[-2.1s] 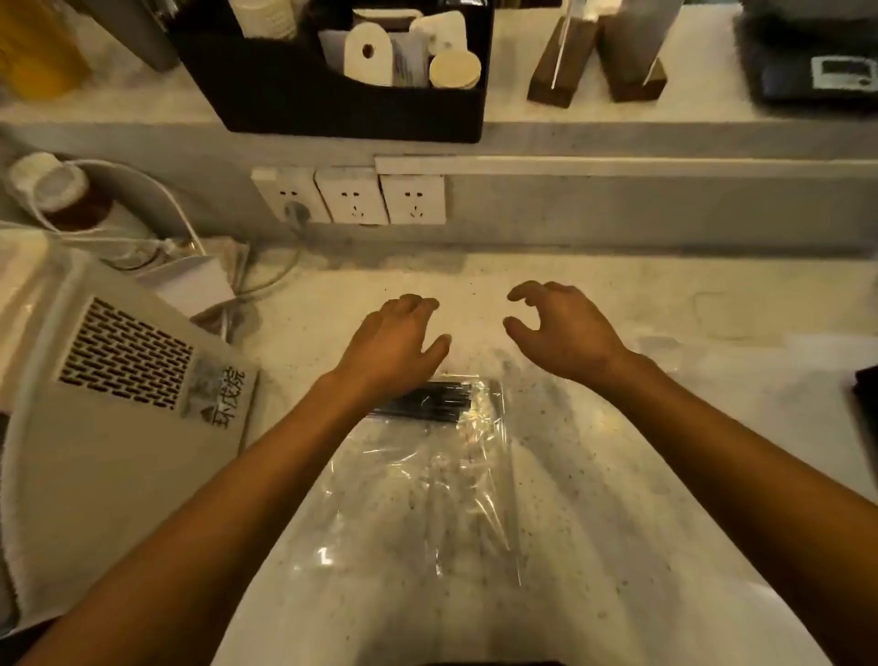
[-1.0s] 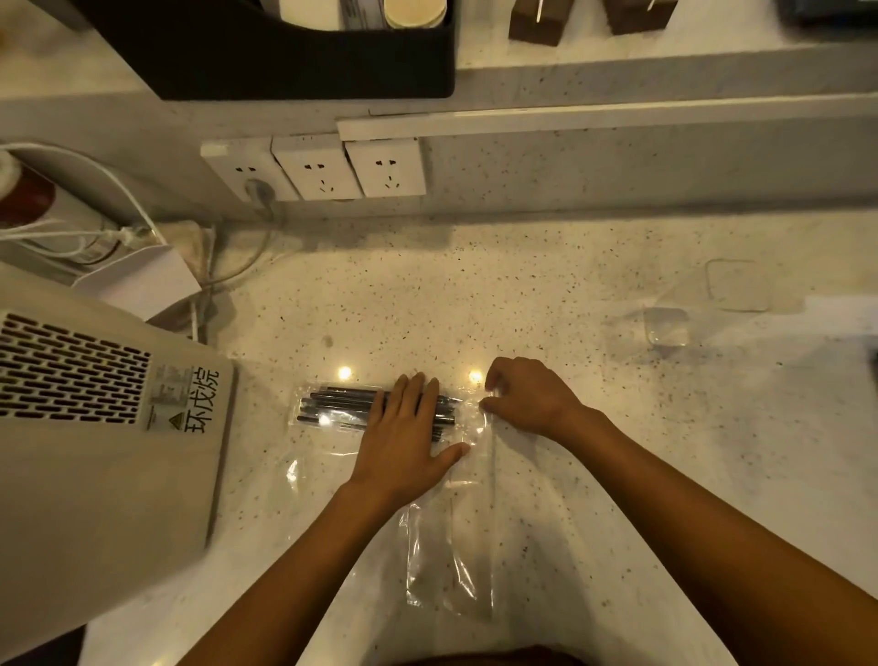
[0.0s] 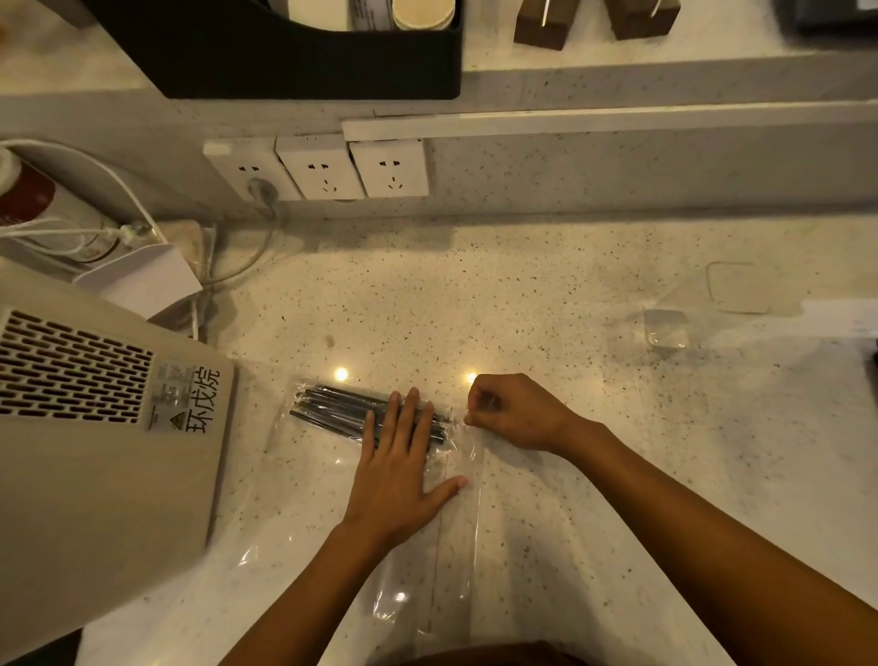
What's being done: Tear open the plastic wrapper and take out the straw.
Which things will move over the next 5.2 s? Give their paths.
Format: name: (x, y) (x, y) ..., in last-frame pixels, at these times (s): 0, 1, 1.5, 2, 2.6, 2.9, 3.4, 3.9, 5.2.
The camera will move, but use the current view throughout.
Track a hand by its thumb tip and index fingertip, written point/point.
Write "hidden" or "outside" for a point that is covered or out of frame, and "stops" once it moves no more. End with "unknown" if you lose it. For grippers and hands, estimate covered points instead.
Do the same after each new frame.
clear plastic bag: (364, 505) (363, 506) (362, 509) (359, 515) (361, 523) (366, 533) (365, 534) (374, 535) (443, 526)
bundle of black straws: (365, 416) (360, 415) (358, 420) (358, 420) (358, 420) (358, 420) (358, 420) (358, 420) (371, 439)
left hand: (467, 473)/(425, 400) (466, 471)/(423, 399) (474, 536)/(427, 459) (469, 529)/(425, 457) (451, 516)/(424, 456) (448, 514)/(425, 455) (446, 513)/(424, 455) (443, 511)/(421, 453) (399, 596)/(391, 567)
right hand: (464, 419)/(471, 412) (460, 420)/(477, 425) (461, 417)/(474, 419) (465, 422)/(473, 423) (479, 448)/(480, 442) (478, 478)/(476, 470) (487, 509)/(481, 508) (495, 555)/(480, 555) (570, 501)/(562, 503)

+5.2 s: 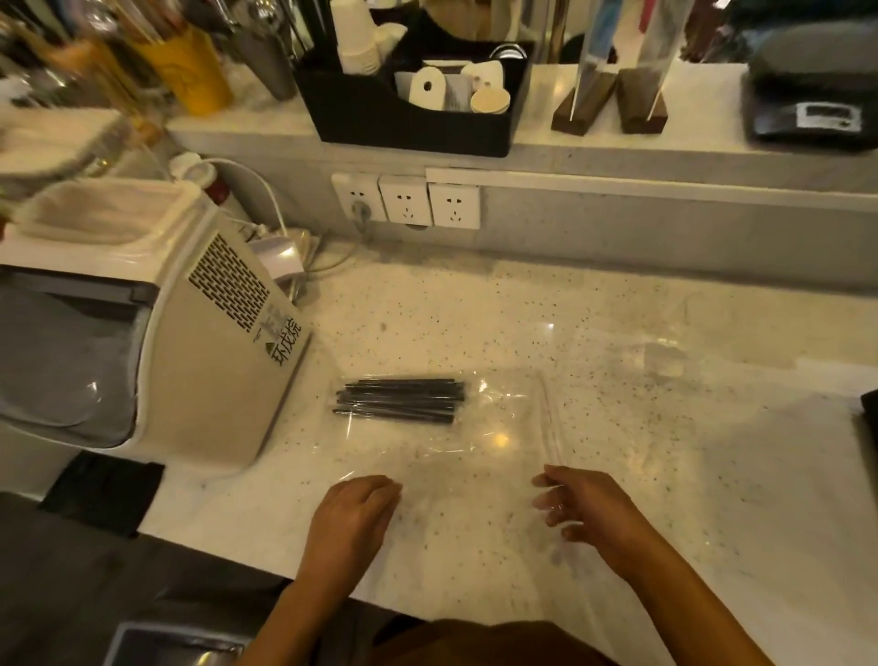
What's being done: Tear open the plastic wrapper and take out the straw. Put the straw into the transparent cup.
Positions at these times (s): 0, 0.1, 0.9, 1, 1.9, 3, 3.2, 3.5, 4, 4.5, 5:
clear plastic bag: (442, 442) (442, 437) (422, 416) (422, 414) (424, 399) (429, 403) (421, 400) (426, 383) (395, 351) (414, 357) (422, 360)
bundle of black straws: (399, 400) (400, 402) (399, 407) (400, 408) (430, 426) (439, 429) (435, 428) (447, 413) (415, 402) (417, 409) (428, 398)
left hand: (397, 498)/(395, 488) (395, 500)/(394, 487) (389, 442)/(393, 435) (377, 434)/(379, 430) (334, 381)/(341, 370) (343, 369)/(349, 360) (335, 369)/(339, 354) (341, 407)/(336, 398) (441, 439)/(450, 412) (418, 415)/(430, 382) (398, 377)/(434, 357)
right hand: (550, 465)/(545, 474) (554, 451)/(578, 433) (454, 451)/(454, 428) (466, 433)/(464, 423) (499, 357)/(493, 362) (478, 373)/(478, 354) (465, 360)/(461, 364) (459, 328)/(450, 329) (430, 292)/(421, 293) (422, 296)/(416, 299) (415, 289)/(406, 293)

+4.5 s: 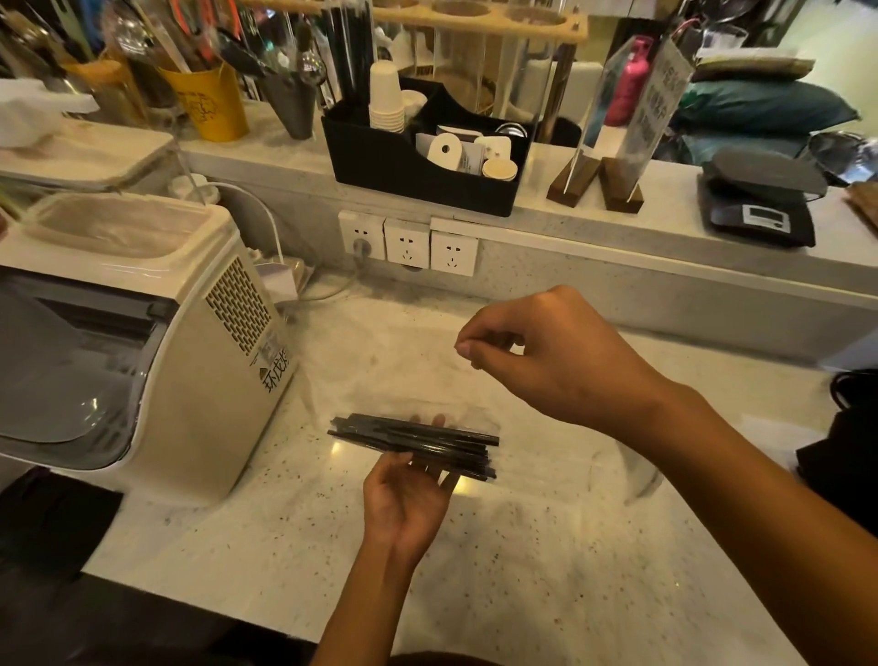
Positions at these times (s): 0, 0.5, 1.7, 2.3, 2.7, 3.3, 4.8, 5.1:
clear plastic bag: (432, 391) (441, 395) (425, 405) (450, 426) (424, 427) (405, 430) (425, 404) (410, 411)
bundle of black straws: (416, 444) (420, 434) (363, 439) (380, 459) (390, 464) (372, 467) (366, 455) (349, 462)
transparent square cup: (659, 391) (659, 391) (659, 391) (659, 391) (659, 391) (656, 391) hidden (592, 471)
left hand: (423, 449)/(433, 417) (407, 410)/(439, 393) (350, 406)/(376, 403) (366, 424)/(391, 418) (370, 430)/(396, 428) (355, 430)/(376, 417) (336, 408)/(376, 406) (313, 413)/(366, 404)
right hand: (462, 335)/(451, 338) (458, 329)/(445, 332) (586, 377)/(569, 364) (647, 420)/(632, 399) (669, 397)/(670, 363) (640, 405)/(645, 360) (524, 438)/(488, 423) (452, 428)/(420, 394)

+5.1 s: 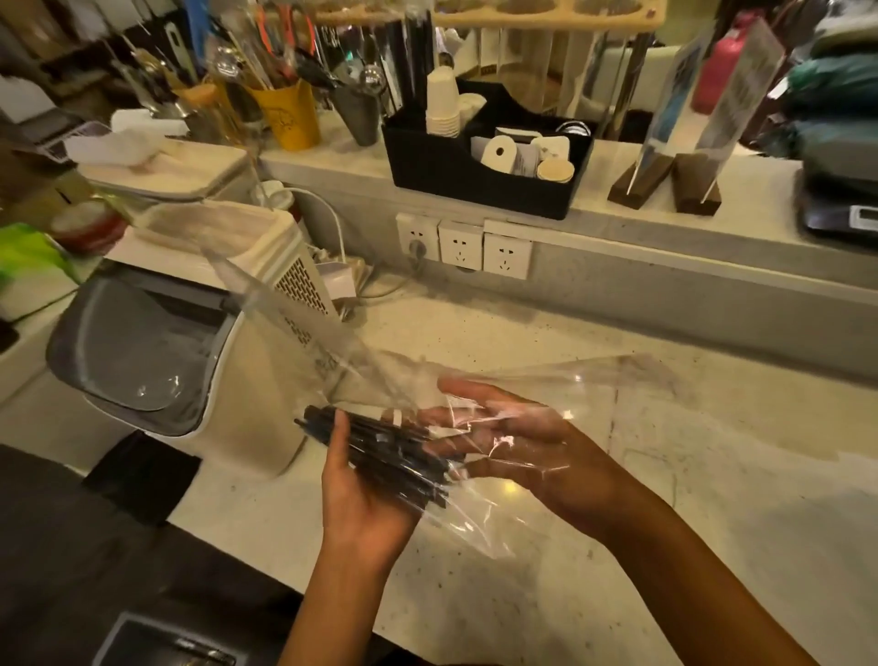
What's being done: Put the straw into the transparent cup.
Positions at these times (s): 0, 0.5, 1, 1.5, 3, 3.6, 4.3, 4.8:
clear plastic bag: (439, 412) (436, 409) (414, 371) (451, 367) (505, 345) (588, 313) (627, 270) (632, 273)
bundle of black straws: (381, 455) (371, 454) (359, 437) (393, 425) (430, 394) (488, 356) (510, 328) (519, 328)
left hand: (350, 406)/(403, 401) (332, 410)/(387, 403) (317, 397)/(380, 388) (353, 386)/(411, 381) (409, 373)/(466, 374) (494, 331)/(519, 348) (543, 322)/(549, 326) (546, 319)/(553, 321)
right hand: (474, 433)/(446, 396) (447, 423)/(412, 367) (468, 386)/(442, 342) (596, 353)/(605, 294) (659, 350)/(635, 338) (810, 352)/(794, 335) outside/(847, 353) (865, 394)/(843, 382)

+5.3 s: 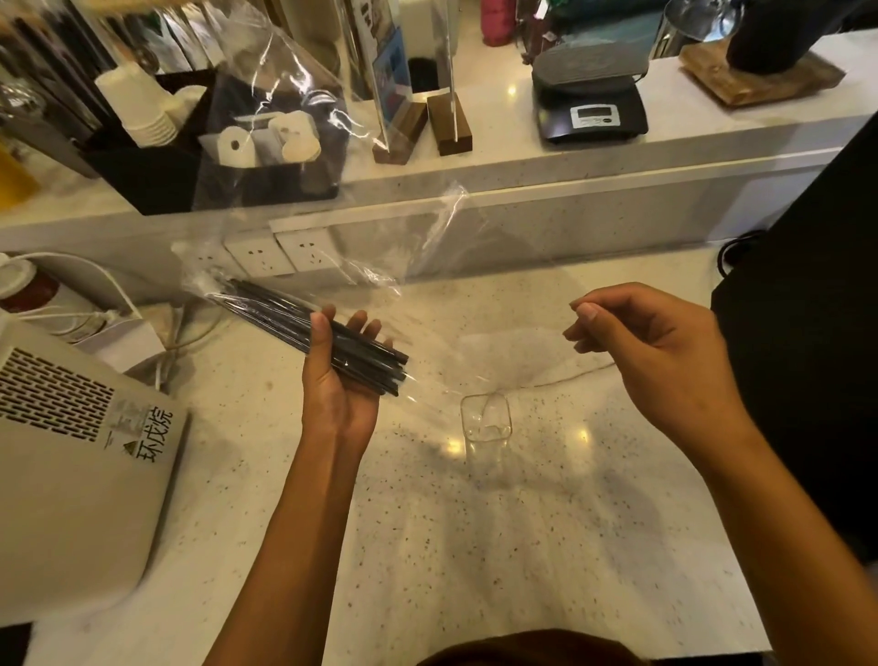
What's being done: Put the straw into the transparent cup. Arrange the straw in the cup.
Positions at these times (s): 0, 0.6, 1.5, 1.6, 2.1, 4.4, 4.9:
clear plastic bag: (384, 254) (409, 256) (485, 264) (493, 262) (533, 286) (157, 555) (276, 527)
bundle of black straws: (313, 334) (370, 361) (410, 351) (412, 357) (452, 361) (484, 400) (484, 400)
left hand: (327, 315)/(345, 309) (352, 312)/(358, 317) (355, 323)/(387, 305) (364, 328)/(387, 316) (391, 325)/(406, 312) outside (141, 496)/(139, 498)
right hand: (589, 302)/(574, 298) (608, 318)/(591, 312) (685, 367)/(660, 358) (687, 373)/(660, 363) (687, 392)/(674, 379) (285, 531)/(332, 417) (345, 482)/(335, 490)

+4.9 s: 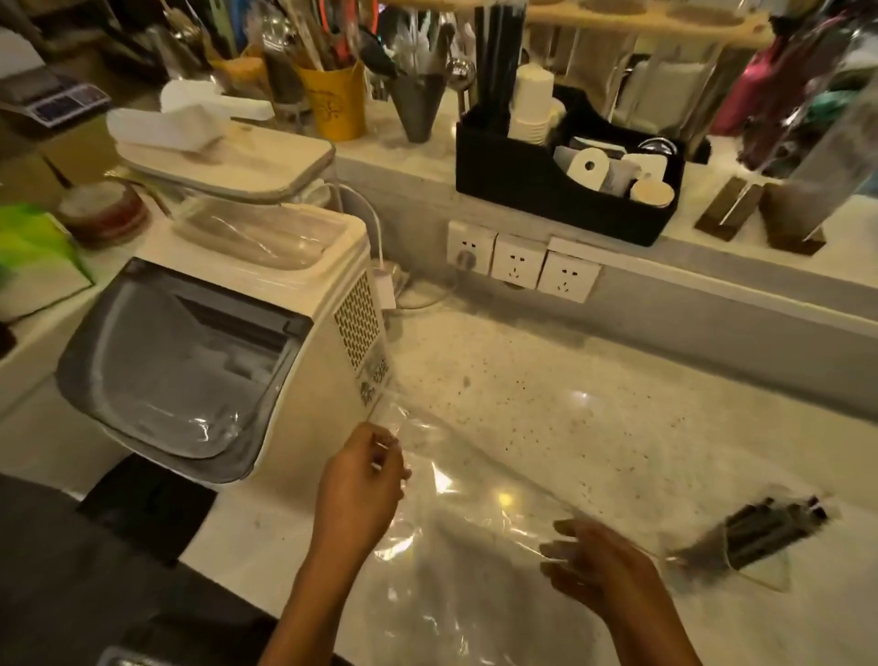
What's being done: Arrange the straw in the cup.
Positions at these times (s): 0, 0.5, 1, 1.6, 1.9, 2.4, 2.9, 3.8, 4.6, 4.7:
clear plastic bag: (473, 536) (467, 499) (470, 501) (470, 498) stops
bundle of black straws: (757, 533) (757, 533) (757, 533) (757, 533) (757, 533) (757, 533) (752, 528) (789, 541) (785, 540) (775, 536)
left hand: (394, 446)/(399, 449) (396, 438)/(402, 440) (430, 512)/(435, 470) (427, 526)/(426, 492) (524, 545)/(515, 519) (681, 585)/(663, 556) (788, 535)/(771, 508) (779, 533)/(783, 521) (756, 528)/(768, 523) (766, 522)/(784, 520)
right hand: (571, 534)/(554, 535) (555, 536)/(561, 516) (497, 559)/(505, 513) (533, 567)/(534, 520) (655, 595)/(644, 551) (860, 618)/(857, 600) (776, 558)/(799, 546) outside outside (854, 583)/(869, 570)

